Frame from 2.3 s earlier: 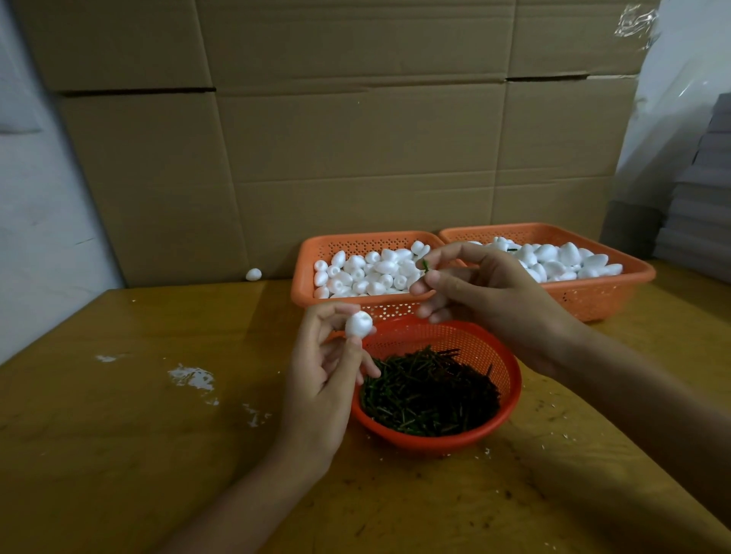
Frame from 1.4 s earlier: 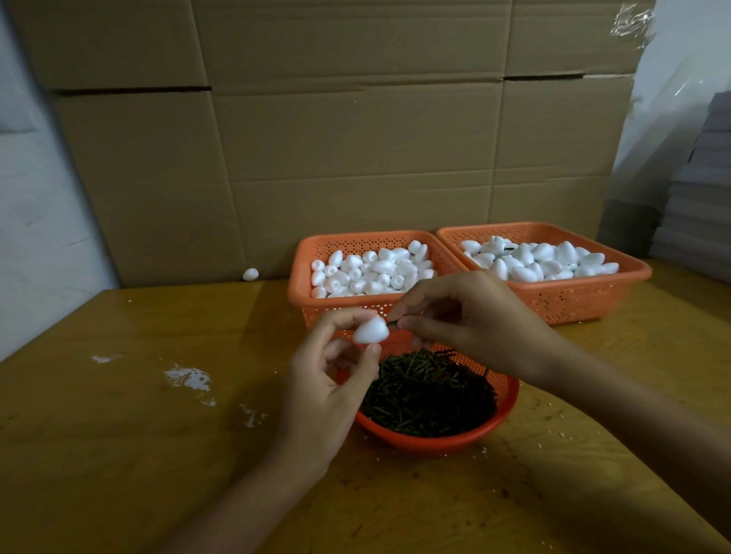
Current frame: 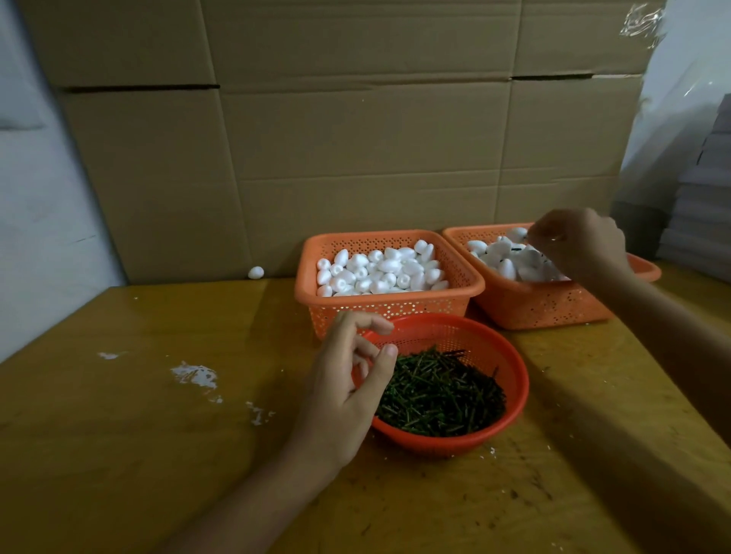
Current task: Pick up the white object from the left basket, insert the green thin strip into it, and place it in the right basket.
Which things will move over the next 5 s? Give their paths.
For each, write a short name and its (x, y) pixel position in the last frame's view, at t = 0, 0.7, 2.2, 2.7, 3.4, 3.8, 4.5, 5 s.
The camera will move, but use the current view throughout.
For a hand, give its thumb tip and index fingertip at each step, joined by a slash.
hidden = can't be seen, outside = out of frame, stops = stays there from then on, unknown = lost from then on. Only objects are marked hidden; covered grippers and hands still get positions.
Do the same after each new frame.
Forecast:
white foam bud: hidden hidden (385, 332) (378, 327) (377, 325) (379, 324) (394, 333) (402, 335)
thin green stem: hidden hidden hidden hidden (423, 319) (412, 315) (414, 334) hidden
left hand: (394, 344)/(392, 331) (394, 347)/(397, 340) (381, 332)/(392, 311) (371, 327)/(374, 315) (373, 327)/(381, 306) (372, 329)/(382, 310) (388, 340)/(398, 313) (396, 343)/(394, 300)
right hand: (532, 234)/(532, 233) (427, 280)/(412, 271) (433, 404)/(419, 387) (421, 344)/(414, 349) (430, 334)/(421, 308) (425, 327)/(416, 315) (412, 341)/(416, 316) (411, 352)/(414, 339)

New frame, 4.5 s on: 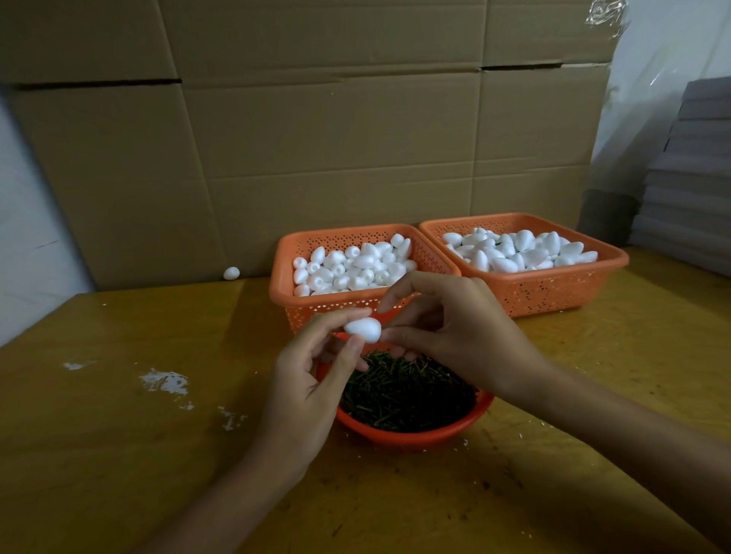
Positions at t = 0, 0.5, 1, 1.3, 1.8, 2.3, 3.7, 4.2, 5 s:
white foam bud: (363, 330) (372, 331) (376, 335) (399, 277) (515, 233) hidden hidden hidden hidden
white foam bud: hidden hidden hidden hidden hidden hidden (361, 327) (344, 330) (337, 330)
left hand: (358, 337)/(367, 309) (364, 340)/(361, 296) (371, 345)/(366, 319) (367, 347)/(360, 297) (403, 378)/(404, 406) (397, 376)/(400, 401) (365, 338)/(361, 318) (345, 329)/(345, 311) (336, 324)/(353, 321)
right hand: (382, 337)/(386, 311) (383, 348)/(385, 335) (387, 348)/(384, 326) (417, 307)/(419, 293) (527, 249)/(526, 243) (453, 217)/(454, 209) (370, 330)/(376, 323) (389, 401)/(377, 395) (394, 360)/(375, 336)

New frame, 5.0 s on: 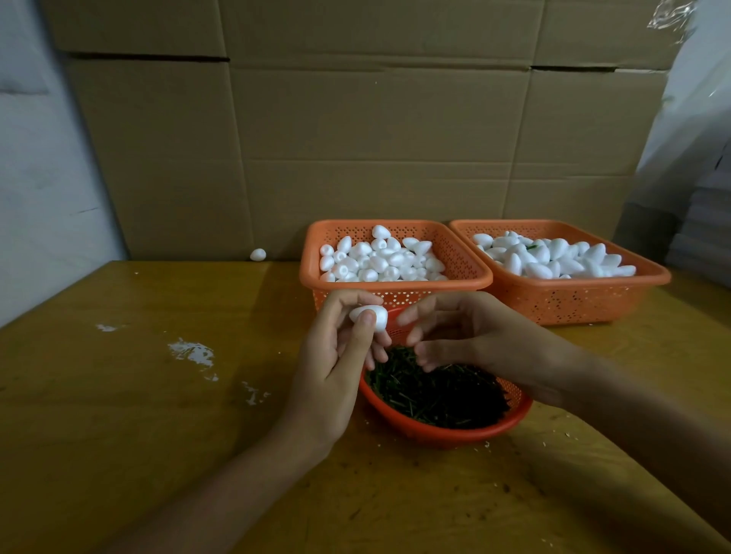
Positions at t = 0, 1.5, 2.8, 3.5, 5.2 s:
white foam bud: (369, 318) (390, 324) (401, 323) (405, 328) hidden
left hand: (368, 312)/(385, 310) (393, 328)/(401, 306) (398, 332)/(400, 303) (403, 336)/(407, 304) (403, 347)/(406, 307)
right hand: (421, 354)/(404, 329) (424, 325)/(416, 306) (413, 343)/(424, 318) (417, 342)/(432, 325) (554, 244)/(554, 235)

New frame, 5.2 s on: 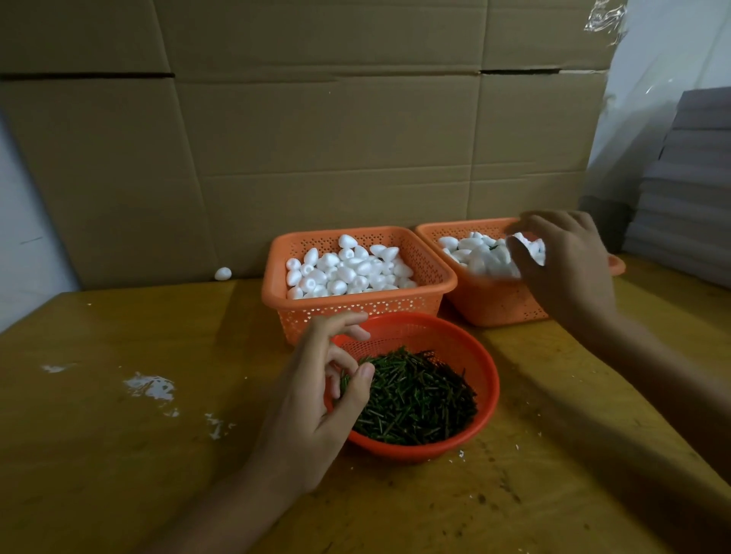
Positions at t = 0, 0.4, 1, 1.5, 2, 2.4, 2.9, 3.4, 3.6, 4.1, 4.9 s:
white foam bud: hidden hidden hidden (335, 366) (355, 408) (350, 408) (333, 367) (326, 332) (329, 341) (344, 340) (339, 330)
left hand: (367, 364)/(367, 322) (366, 367)/(374, 340) (365, 366)/(373, 341) (327, 333)/(326, 288) (357, 356)/(370, 360) (384, 378)/(376, 407) (347, 364)/(353, 362) (342, 341)/(334, 309) (347, 345)/(335, 332) (359, 348)/(348, 324) (344, 341)/(331, 326)
right hand: (513, 243)/(513, 234) (331, 281)/(337, 289) (334, 275)/(326, 269) (351, 317)/(343, 307) (378, 419)/(363, 390) (387, 397)/(372, 385) (406, 379)/(367, 376) (391, 381)/(366, 372) (386, 377)/(362, 372) (387, 397)/(373, 376) (384, 328)/(381, 308)

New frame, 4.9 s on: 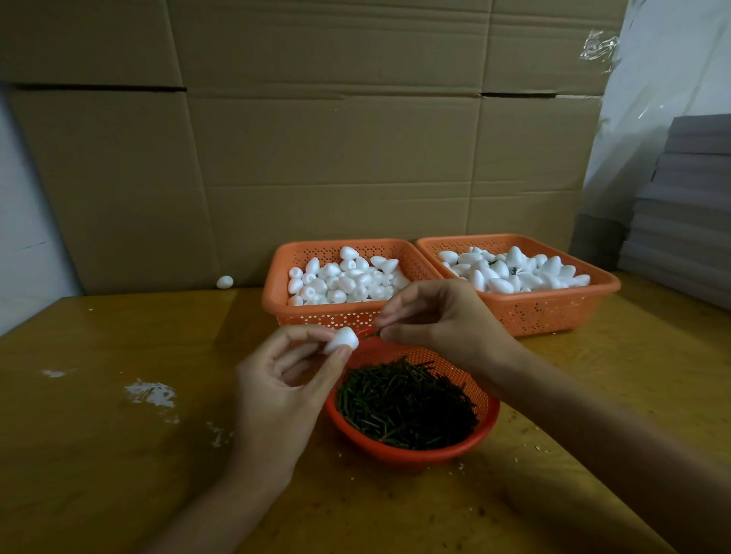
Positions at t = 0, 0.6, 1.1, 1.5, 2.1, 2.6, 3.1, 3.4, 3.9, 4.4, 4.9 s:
white foam bud: (343, 340) (343, 340) (352, 349) (354, 348) (506, 229) hidden hidden hidden hidden hidden hidden
thin green stem: (372, 334) (371, 330) (370, 343) (440, 292) (520, 234) hidden hidden hidden hidden hidden hidden
white foam bud: hidden hidden hidden hidden hidden hidden hidden hidden (377, 261) (380, 323) (355, 341)
left hand: (348, 352)/(335, 337) (347, 353)/(336, 332) (353, 362)/(345, 338) (354, 361)/(348, 339) (363, 361)/(368, 333) (361, 362)/(373, 339) (363, 364)/(380, 368) (363, 367)/(381, 371) (364, 370)/(376, 356) (359, 362)/(329, 294) (362, 354)/(358, 328)
right hand: (386, 340)/(384, 319) (381, 335)/(384, 317) (373, 347)/(374, 332) (374, 347)/(372, 326) (519, 235)/(523, 232) (516, 249)/(514, 246) (404, 252)/(391, 253) unknown

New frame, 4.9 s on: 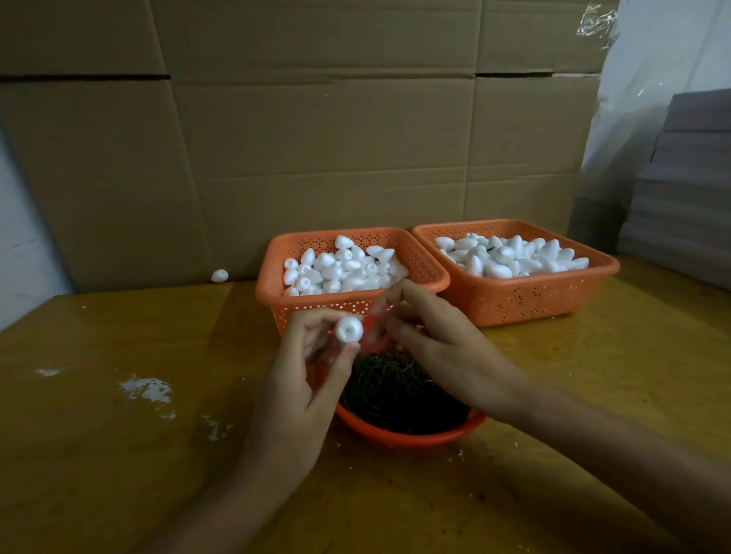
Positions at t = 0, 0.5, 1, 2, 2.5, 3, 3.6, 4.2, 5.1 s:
white foam bud: (349, 330) (349, 336) (343, 331) (344, 333) (351, 338) (408, 250) hidden hidden hidden
left hand: (357, 343)/(352, 316) (357, 351)/(354, 324) (344, 341)/(350, 311) (350, 340)/(350, 316) (361, 351)/(360, 321) (368, 357)/(351, 295) (356, 348)/(371, 350) (357, 349)/(371, 353) (340, 338)/(342, 304)
right hand: (388, 324)/(376, 319) (371, 379)/(370, 370) (379, 331)/(382, 338) (378, 334)/(378, 331) (375, 340)/(387, 329) (427, 264)/(438, 264) (434, 207)/(438, 214) (381, 292)/(369, 289) (369, 355)/(354, 315)

